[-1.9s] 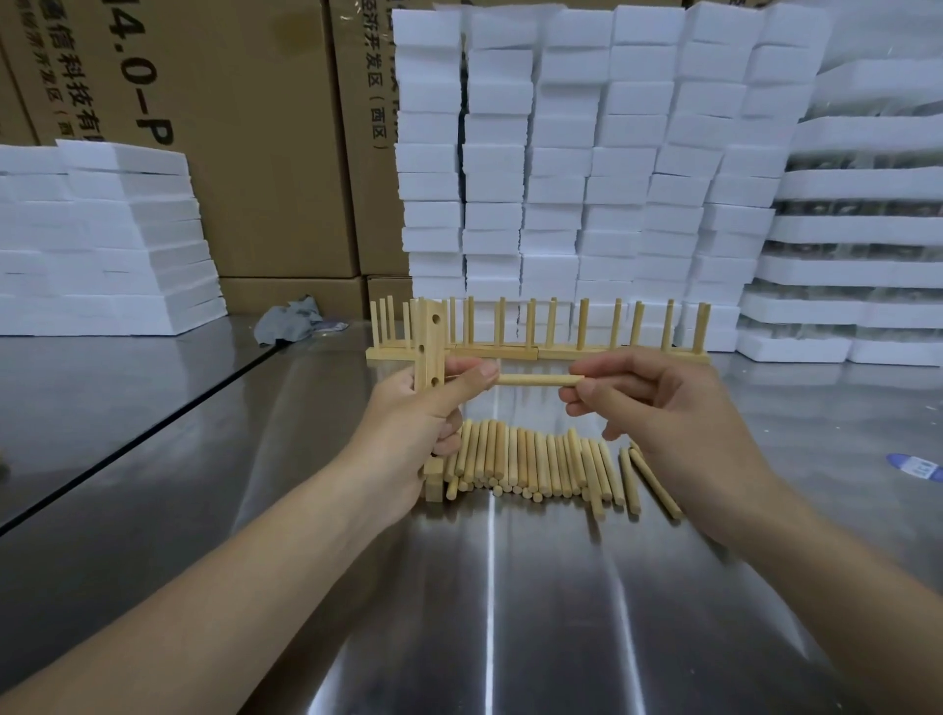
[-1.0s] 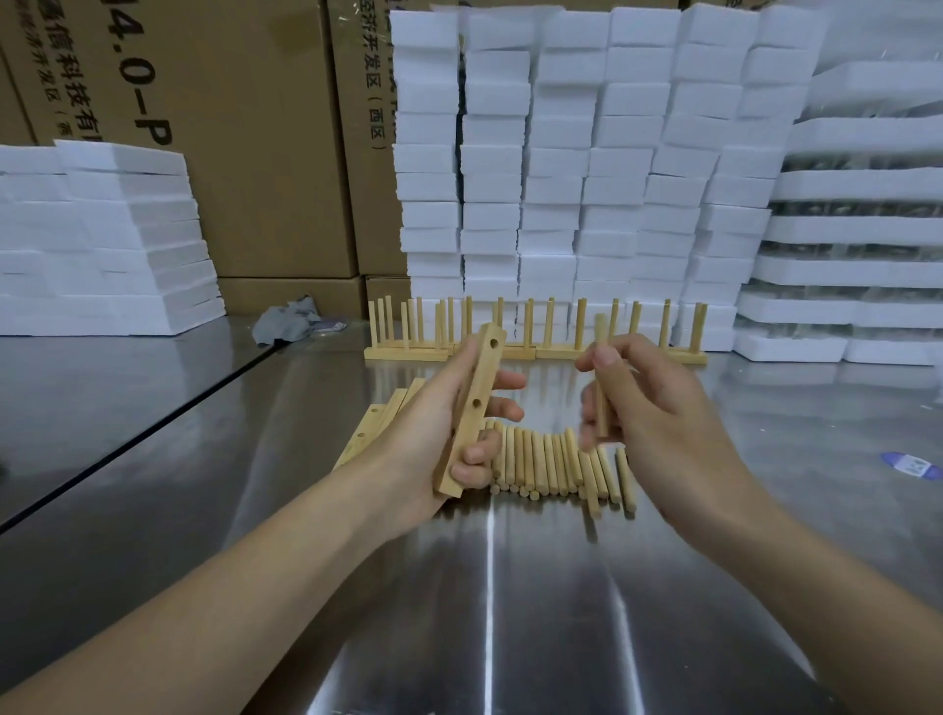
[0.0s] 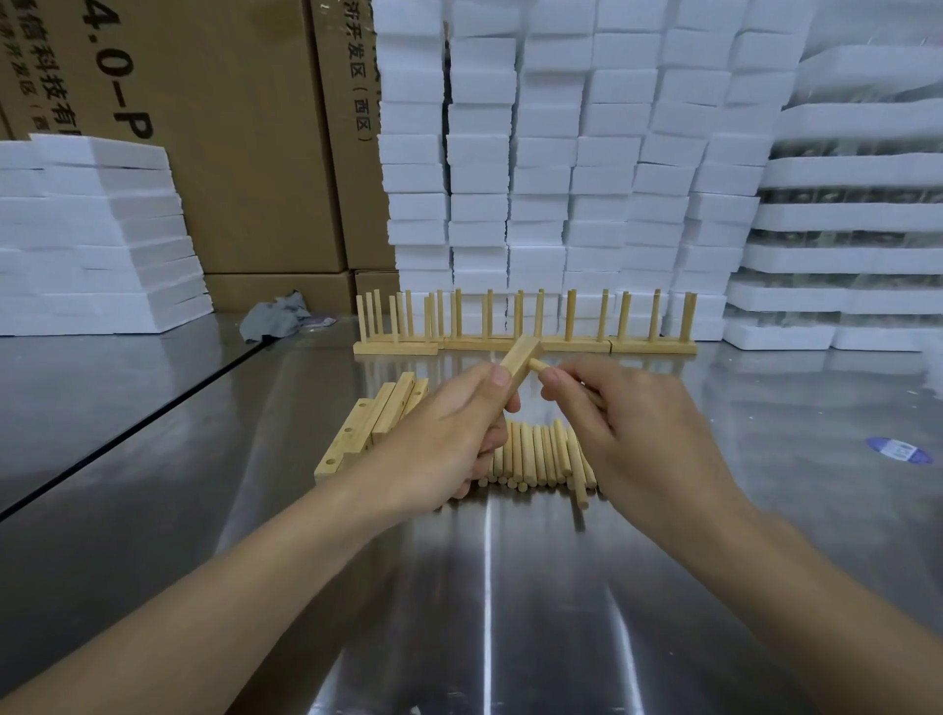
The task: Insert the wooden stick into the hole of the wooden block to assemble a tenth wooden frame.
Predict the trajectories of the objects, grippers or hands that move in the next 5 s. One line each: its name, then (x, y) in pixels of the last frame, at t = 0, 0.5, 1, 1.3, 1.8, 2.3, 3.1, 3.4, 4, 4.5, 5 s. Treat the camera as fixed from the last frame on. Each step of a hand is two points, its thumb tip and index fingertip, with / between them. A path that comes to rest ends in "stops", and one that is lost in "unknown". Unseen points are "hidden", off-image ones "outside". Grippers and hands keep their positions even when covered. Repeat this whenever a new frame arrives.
wooden block with holes: (494, 391) (496, 390) (522, 400) (509, 401) (525, 377) (536, 395) (524, 400) (516, 404) (497, 384) (517, 402) (494, 389)
round wooden stick: (572, 382) (572, 398) (586, 410) (575, 420) (570, 375) (567, 382) (567, 395) (568, 426) (543, 378) (557, 402) (562, 416)
left hand: (503, 364)/(512, 413) (519, 377)/(517, 410) (551, 394)/(540, 420) (538, 395)/(528, 413) (537, 370)/(539, 389) (538, 383)/(548, 422) (546, 384)/(539, 423) (541, 395)/(528, 417) (508, 361)/(510, 408) (538, 395)/(521, 433) (524, 379)/(521, 406)
right hand: (551, 367)/(550, 406) (531, 391)/(548, 425) (561, 432)/(593, 447) (550, 456)/(584, 456) (518, 401)/(544, 382) (534, 393)/(552, 395) (575, 419)/(579, 437) (519, 494)/(592, 445) (507, 418)/(542, 348) (567, 434)/(563, 439) (525, 475)/(550, 454)

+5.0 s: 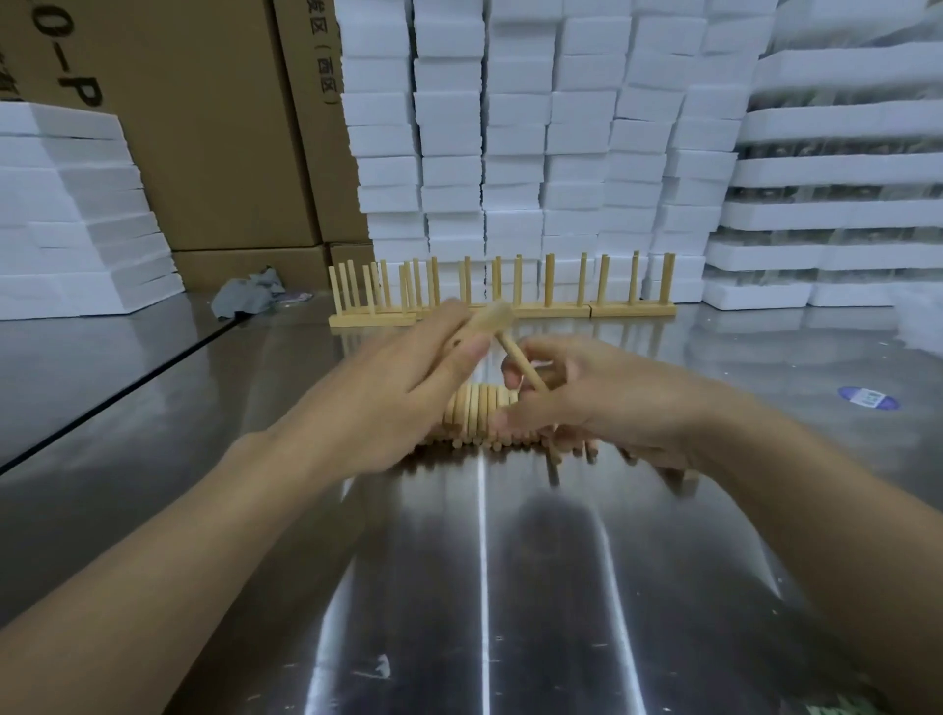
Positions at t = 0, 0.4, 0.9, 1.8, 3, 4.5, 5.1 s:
wooden block with holes: (457, 345) (339, 311) (362, 355) (394, 364) (439, 386) (425, 339) (429, 346)
round wooden stick: (529, 372) (401, 267) (411, 281) (450, 282) (502, 298) (497, 298) (508, 312)
round wooden stick: hidden (552, 438) (549, 432) (507, 328) (502, 376) (499, 374) (499, 386)
left hand: (486, 333)/(486, 362) (336, 269)/(357, 312) (364, 301)/(387, 332) (456, 341)/(442, 341) (443, 318)/(496, 352) (460, 331)/(454, 339) (466, 339)/(456, 346)
right hand: (492, 431)/(519, 410) (535, 394)/(524, 376) (536, 452)/(526, 405) (556, 319)/(543, 300) (480, 379)/(489, 386) (522, 356)/(550, 408) (515, 363)/(543, 417)

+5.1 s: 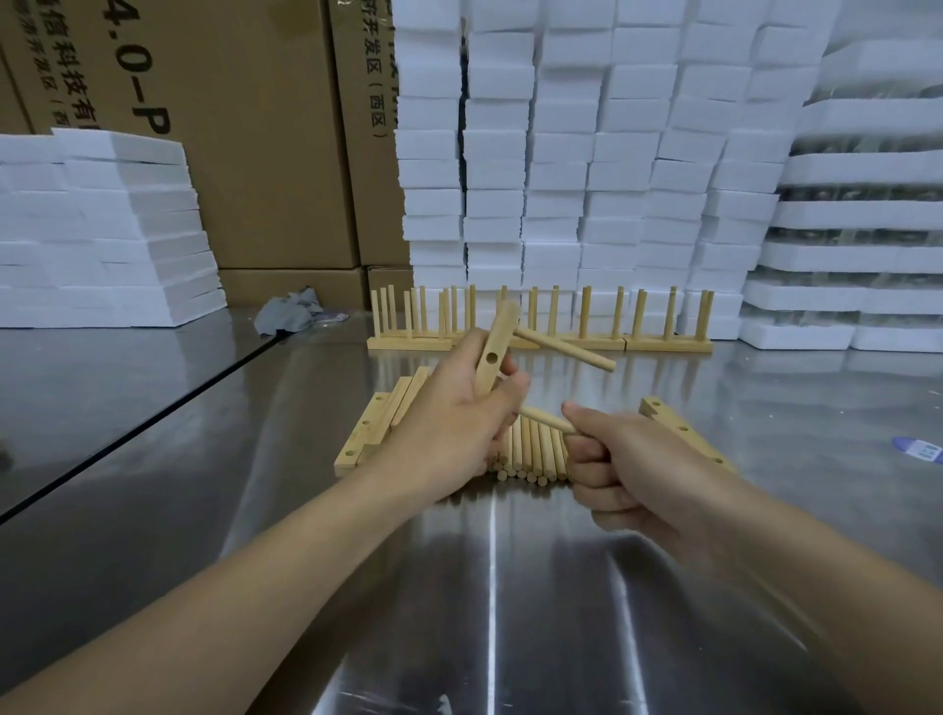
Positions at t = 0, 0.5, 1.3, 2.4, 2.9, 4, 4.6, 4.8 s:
wooden block with holes: (485, 377) (475, 368) (416, 397) (414, 398) (414, 400) (426, 408) (462, 409) (467, 410)
round wooden stick: (564, 348) (555, 321) (434, 307) (433, 311) (432, 310) (444, 313) (484, 311) (497, 311)
round wooden stick: (551, 420) (549, 397) (458, 339) (457, 341) (455, 341) (469, 345) (511, 351) (520, 357)
round wooden stick: hidden hidden hidden (609, 484) (600, 472) (609, 418) (527, 448) (526, 455)
left hand: (521, 372)/(512, 378) (526, 353)/(507, 352) (446, 338)/(443, 351) (445, 344)/(446, 351) (445, 343)/(441, 356) (457, 348)/(461, 357) (492, 355)/(490, 366) (501, 357)/(497, 365)
right hand: (567, 398)/(600, 455) (571, 369)/(587, 434) (573, 462)/(571, 434) (572, 460)/(570, 421) (603, 512)/(574, 425) (577, 371)/(552, 384) (518, 455)/(512, 440) (513, 457)/(502, 445)

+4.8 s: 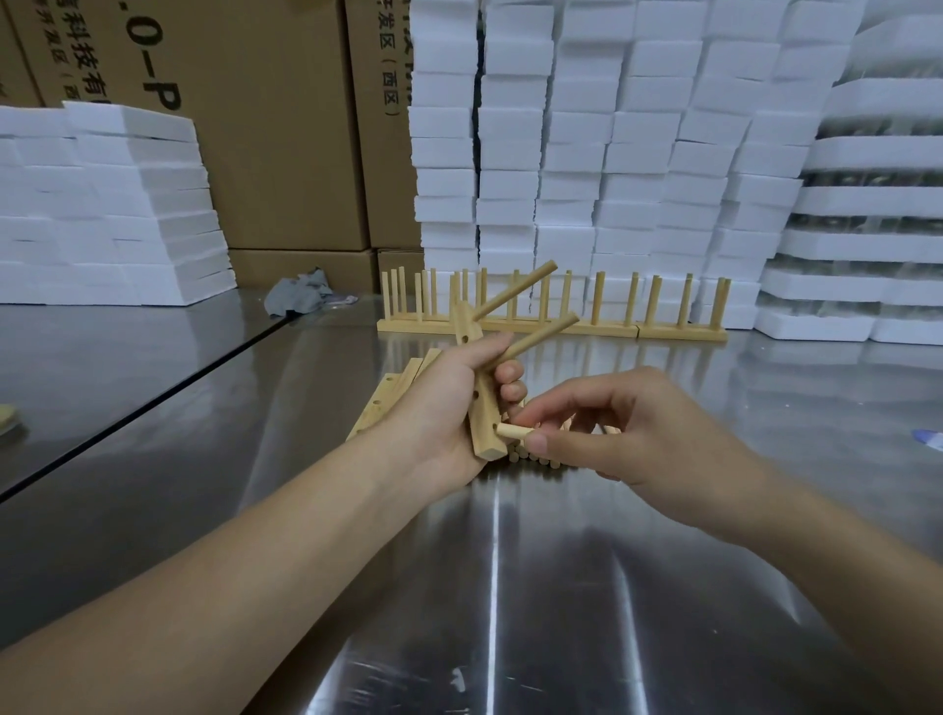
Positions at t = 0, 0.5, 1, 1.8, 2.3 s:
wooden block with holes: (480, 391) (497, 368) (455, 359) (467, 344) (468, 348)
round wooden stick: (513, 290) (569, 294) (505, 280) (540, 277) (547, 292)
round wooden stick: (535, 338) (574, 369) (523, 340) (543, 349) (543, 363)
round wooden stick: (542, 435) (542, 444) (529, 412) (529, 424) (529, 434)
left hand: (516, 337)/(511, 345) (543, 331)/(538, 340) (496, 324)/(487, 330) (508, 317)/(502, 322) (510, 330)/(510, 331)
right hand: (528, 437)/(518, 424) (520, 429)/(543, 488) (544, 417)/(555, 404) (546, 396)/(595, 453) (545, 395)/(584, 468)

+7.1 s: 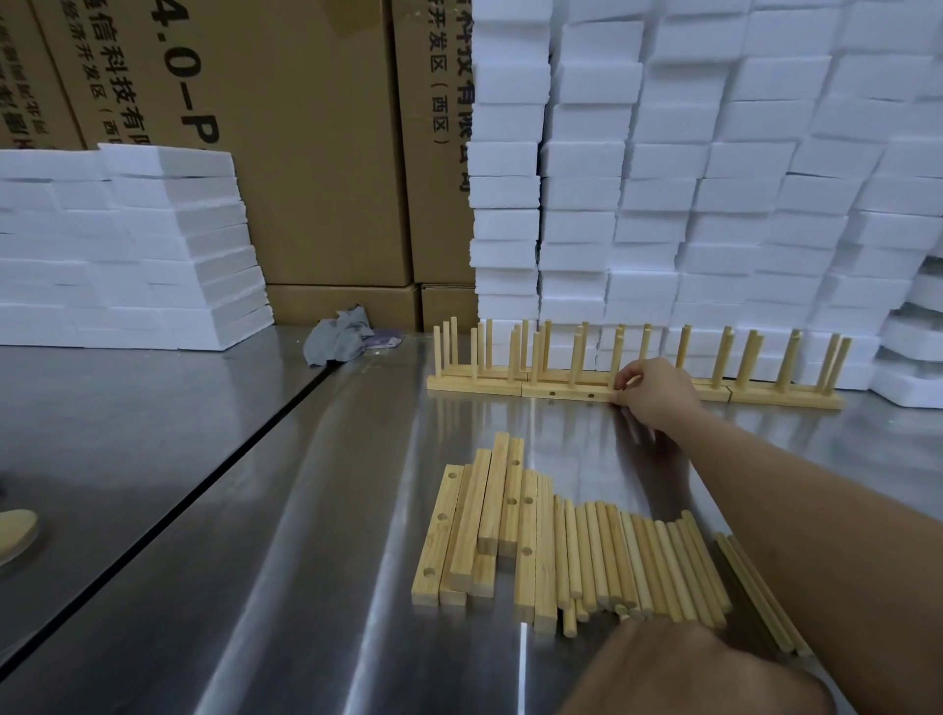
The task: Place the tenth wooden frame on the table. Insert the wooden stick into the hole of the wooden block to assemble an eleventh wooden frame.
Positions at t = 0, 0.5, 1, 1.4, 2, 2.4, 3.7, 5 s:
wooden block with holes: (439, 531) (439, 531) (439, 531) (439, 531) (439, 531) (439, 531) (389, 391) (639, 453)

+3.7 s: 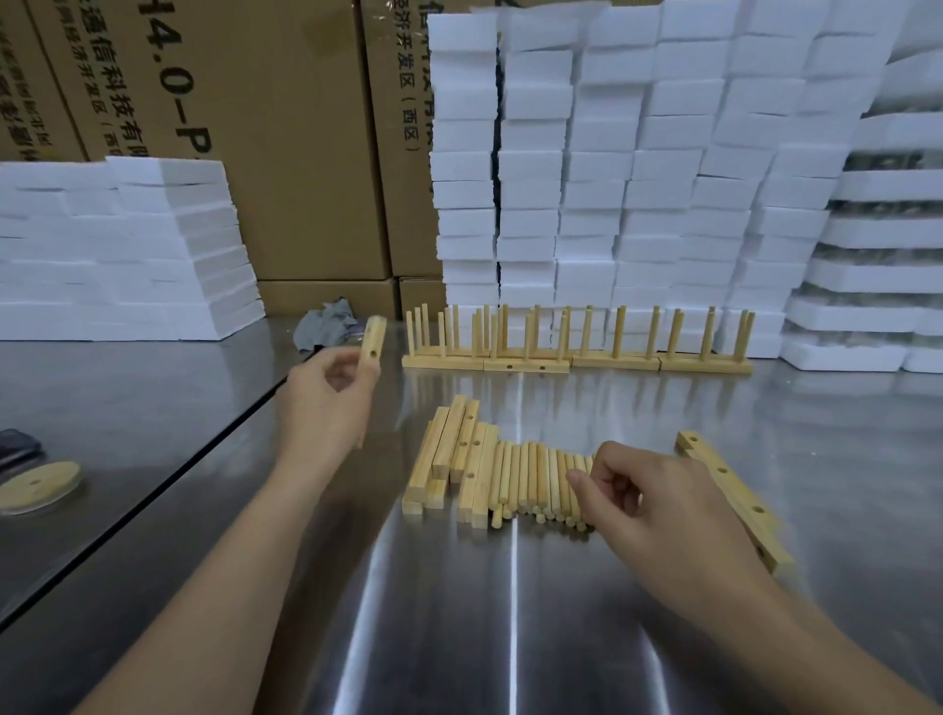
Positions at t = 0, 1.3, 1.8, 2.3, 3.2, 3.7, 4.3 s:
wooden block with holes: (367, 361) (558, 397) (506, 403) (461, 390) (486, 407) (488, 402) (522, 406)
round wooden stick: hidden hidden hidden (623, 487) (600, 399) (580, 409) (617, 448)
left hand: (371, 357)/(371, 353) (523, 393)/(490, 350) (496, 368)/(541, 386) (450, 359)/(493, 370) (539, 398)/(533, 406) (525, 405)/(528, 402) (560, 424)/(567, 429)
right hand: (574, 473)/(619, 511) (623, 425)/(621, 400) (586, 476)/(590, 478) (614, 503)/(600, 459) (668, 393)/(642, 379) (631, 417)/(627, 407) (600, 438)/(591, 441)

